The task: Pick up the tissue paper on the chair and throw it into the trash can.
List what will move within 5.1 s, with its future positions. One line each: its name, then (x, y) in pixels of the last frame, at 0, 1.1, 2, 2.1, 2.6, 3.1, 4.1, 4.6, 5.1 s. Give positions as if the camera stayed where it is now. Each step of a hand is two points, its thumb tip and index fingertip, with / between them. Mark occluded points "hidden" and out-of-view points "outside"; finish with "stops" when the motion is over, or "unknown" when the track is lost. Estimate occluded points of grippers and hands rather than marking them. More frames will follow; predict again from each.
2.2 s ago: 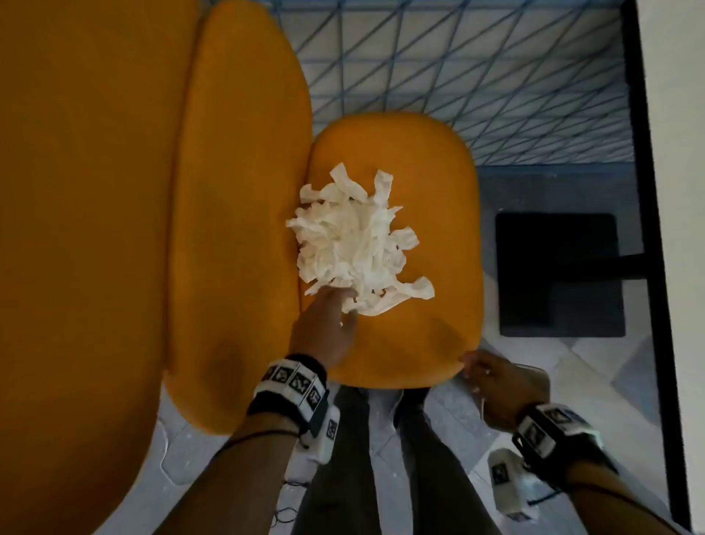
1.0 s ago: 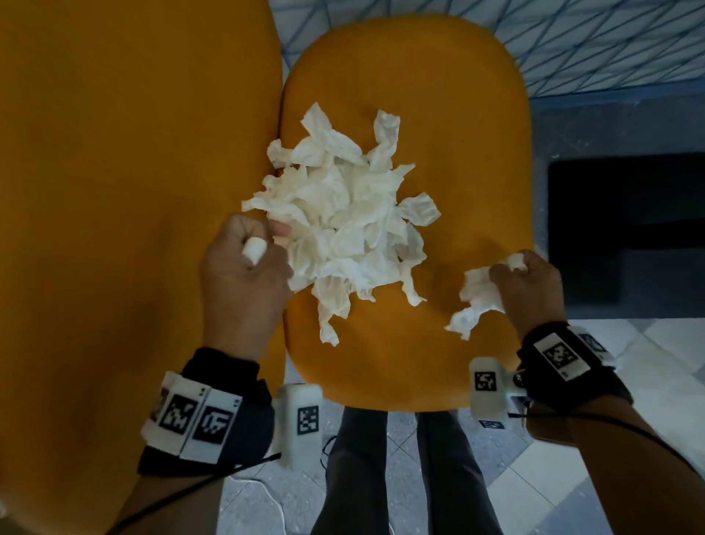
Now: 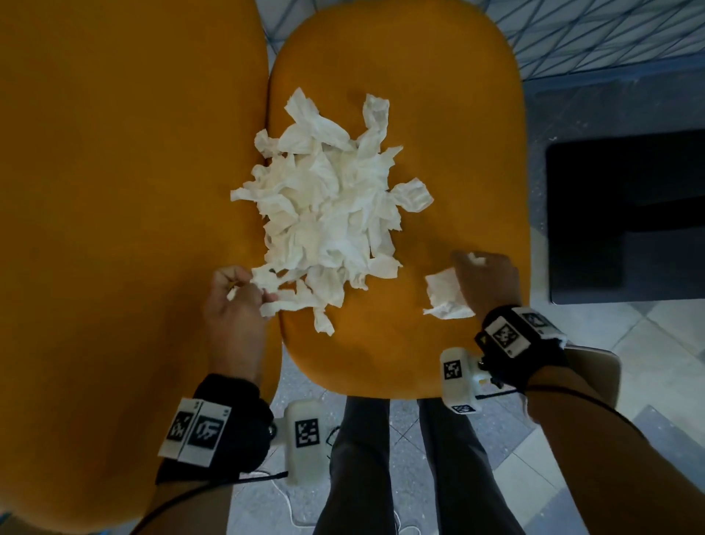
white tissue handful: (264, 296) (318, 350) (455, 332) (477, 348) (514, 406) (547, 387) (527, 354) (527, 354) hidden
white tissue handful: (449, 292) (477, 278) (555, 371) (569, 405) (580, 484) (545, 428) (537, 373) (537, 373) hidden
left hand: (253, 291)/(255, 282) (317, 316)/(320, 323) (528, 317)/(504, 341) (584, 347)/(554, 363) (607, 443)/(623, 452) (638, 459)/(638, 455) (530, 436)/(554, 434) unknown
right hand: (455, 252)/(459, 278) (470, 283)/(474, 277) (576, 347)/(560, 385) (608, 379)/(575, 417) (638, 497)/(612, 504) (624, 470)/(622, 478) (547, 501)/(545, 486) unknown

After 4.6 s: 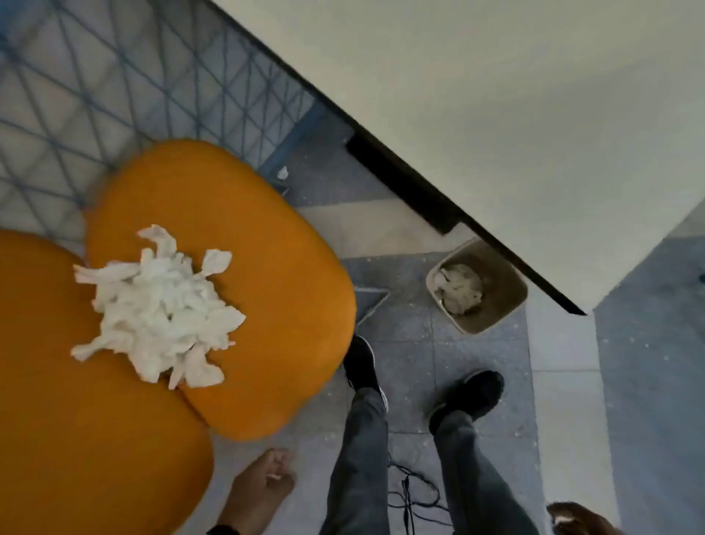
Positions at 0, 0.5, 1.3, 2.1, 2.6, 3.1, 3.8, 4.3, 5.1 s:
white tissue handful: hidden hidden hidden (68, 357) (17, 396) (30, 381) (57, 327) (48, 362) (48, 328)
white tissue handful: hidden hidden hidden (104, 278) (108, 290) (129, 272) (202, 274) (206, 260) (181, 266)

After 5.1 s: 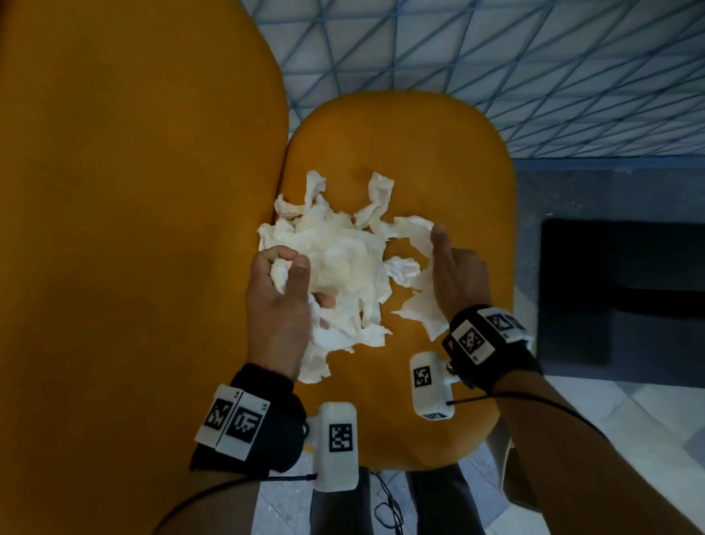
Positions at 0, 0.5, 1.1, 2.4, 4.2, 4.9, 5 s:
white tissue handful: (295, 289) (385, 423) outside (561, 498) hidden hidden hidden
white tissue handful: (424, 304) (473, 417) outside (573, 527) hidden hidden hidden
left hand: (301, 256)/(299, 255) (394, 313)/(414, 356) outside (540, 492)/(548, 488) unknown
right hand: (436, 229)/(440, 277) (496, 389)/(491, 379) outside outside unknown

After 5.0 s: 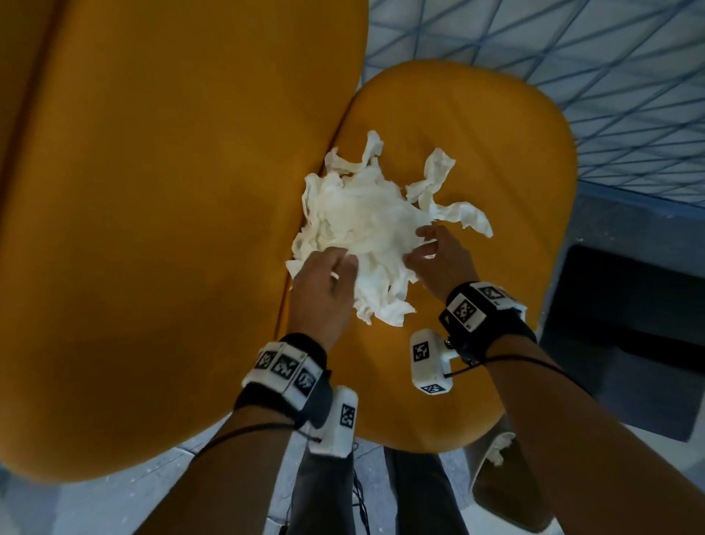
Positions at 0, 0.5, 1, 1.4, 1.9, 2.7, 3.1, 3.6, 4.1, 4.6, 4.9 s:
white tissue handful: (334, 272) (259, 298) (356, 341) (334, 354) (276, 326) (320, 337) (303, 344) (375, 313) (400, 312) (380, 345) (388, 407)
white tissue handful: (424, 245) (405, 236) (436, 259) (457, 268) (444, 251) (486, 277) (473, 266) (446, 260) (528, 302) (553, 374) (539, 480)
left hand: (353, 257)/(355, 263) (279, 278)/(265, 303) (367, 289)/(364, 261) (340, 281)/(339, 295) (269, 304)/(271, 296) (326, 312)/(320, 309) (291, 325)/(292, 320) (399, 279)/(384, 270) (410, 282)/(403, 284) (379, 310)/(387, 306) (426, 368)/(401, 385)
right hand: (403, 255)/(415, 233) (390, 241)/(400, 230) (448, 241)/(451, 237) (473, 246)/(463, 251) (383, 244)/(399, 233) (472, 268)/(474, 282) (468, 277)/(457, 262) (428, 257)/(434, 261) (524, 270)/(505, 296) (545, 362)/(538, 353) (535, 450)/(520, 456)

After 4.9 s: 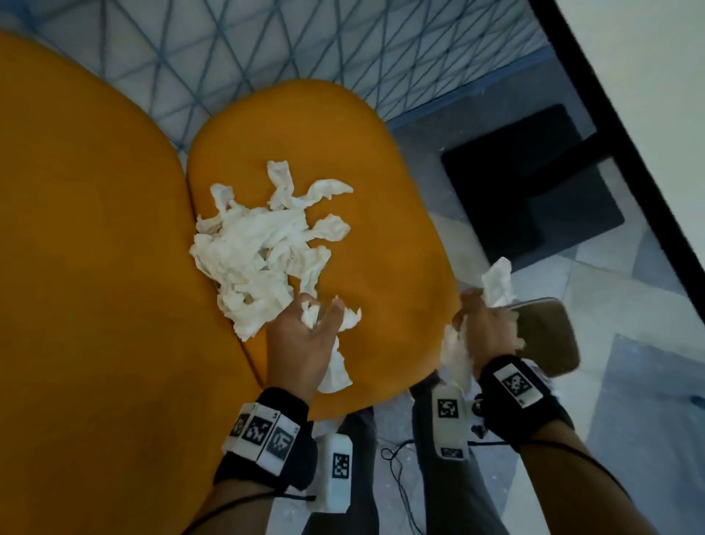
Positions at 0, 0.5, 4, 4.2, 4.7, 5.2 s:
white tissue handful: (333, 344) (500, 433) hidden hidden hidden hidden
white tissue handful: (479, 311) (579, 454) hidden hidden hidden hidden
white tissue handful: hidden hidden hidden hidden (237, 229) (202, 248)
white tissue handful: hidden hidden (308, 280) (308, 280) (305, 292) (318, 263)
left hand: (339, 299)/(328, 323) (502, 407)/(506, 406) unknown
right hand: (464, 296)/(457, 308) (573, 432)/(550, 446) unknown

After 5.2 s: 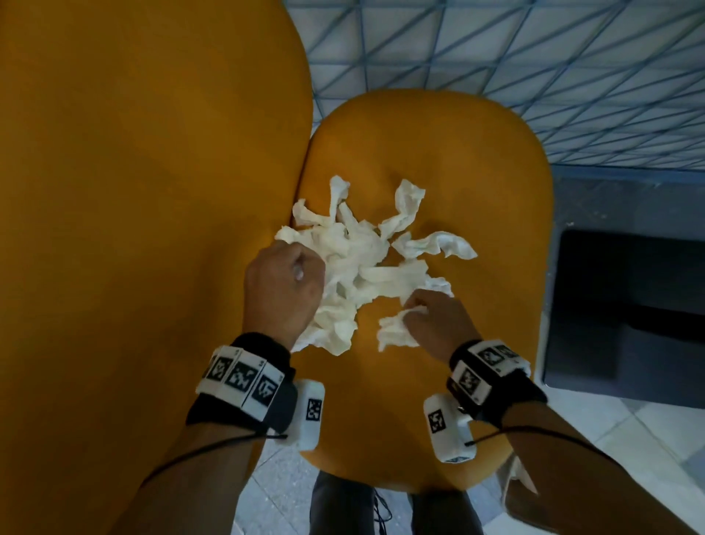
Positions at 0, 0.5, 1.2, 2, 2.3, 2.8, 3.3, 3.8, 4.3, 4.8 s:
white tissue handful: (297, 269) (334, 202) (373, 204) (362, 260) (388, 362) (375, 424) outside outside outside (563, 509)
white tissue handful: (399, 328) (430, 297) (461, 273) (469, 306) (494, 349) (501, 489) outside outside outside (581, 524)
left hand: (310, 259)/(316, 270) (336, 208)/(330, 225) (386, 203)/(381, 198) (380, 253)/(374, 265) (365, 342)/(375, 340) (389, 420)/(383, 413) outside outside outside (552, 520)/(572, 508)
right hand: (412, 315)/(404, 317) (420, 295)/(430, 277) (463, 268)/(461, 255) (483, 286)/(489, 300) (512, 339)/(520, 333) (482, 492)/(503, 486) outside outside outside outside/(588, 523)

